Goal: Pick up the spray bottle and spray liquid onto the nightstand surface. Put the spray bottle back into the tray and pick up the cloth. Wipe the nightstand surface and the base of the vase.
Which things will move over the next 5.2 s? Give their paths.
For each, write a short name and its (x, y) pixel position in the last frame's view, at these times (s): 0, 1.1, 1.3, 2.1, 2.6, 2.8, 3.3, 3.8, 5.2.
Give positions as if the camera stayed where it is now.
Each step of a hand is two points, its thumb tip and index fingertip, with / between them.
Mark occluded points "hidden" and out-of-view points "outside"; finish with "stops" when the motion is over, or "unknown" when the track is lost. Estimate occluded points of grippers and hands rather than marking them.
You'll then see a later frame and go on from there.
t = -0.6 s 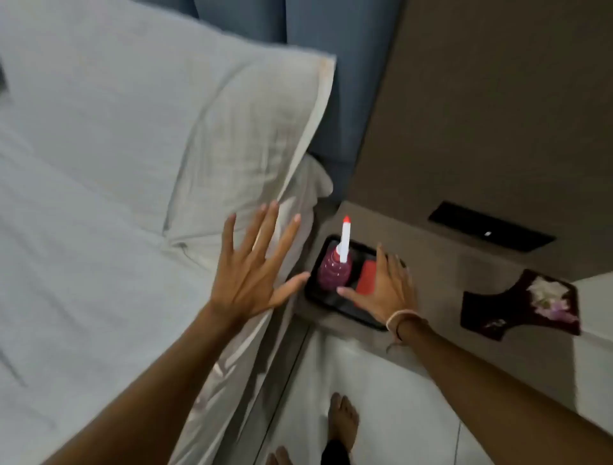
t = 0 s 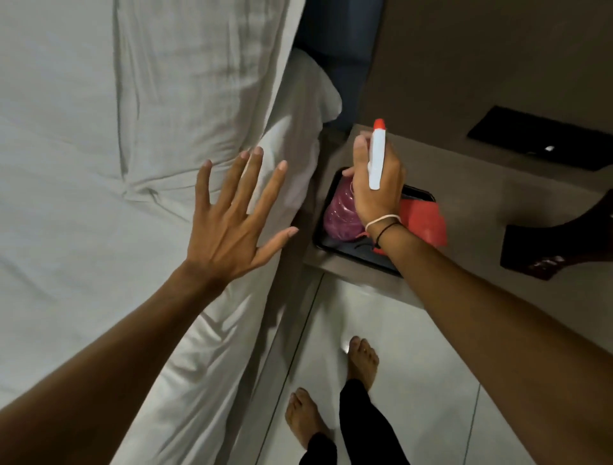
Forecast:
pink spray bottle: (351, 199) (484, 378) (421, 306) (356, 195) stops
red cloth: (421, 222) (421, 222) (421, 222) (421, 222) (409, 228) (412, 231) (458, 284) (557, 361) (522, 264)
left hand: (289, 223)/(274, 163) (378, 294)/(383, 239) (324, 261)/(315, 202) (348, 246)/(332, 227) (393, 224)/(377, 217) (403, 226)/(390, 225) (441, 272)/(437, 262) outside outside
right hand: (359, 139)/(358, 146) (521, 316)/(500, 322) (445, 241)/(438, 252) (390, 214)/(410, 180) (429, 231)/(435, 226) (433, 232)/(434, 227) (464, 276)/(457, 272) (560, 368)/(556, 345) (481, 272)/(525, 241)

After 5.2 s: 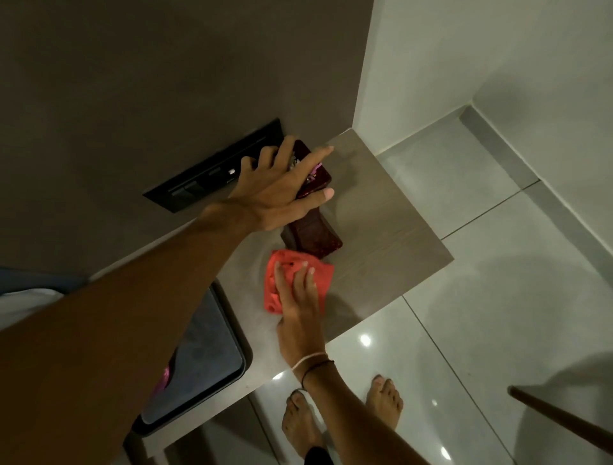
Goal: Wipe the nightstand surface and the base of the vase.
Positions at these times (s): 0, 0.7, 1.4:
red cloth: (298, 280) (308, 252) (329, 353)
left hand: (330, 192)/(328, 146) (334, 197)/(330, 147) (341, 235)/(310, 170)
right hand: (286, 309)/(281, 262) (280, 281)/(310, 242) (358, 354)/(336, 335)

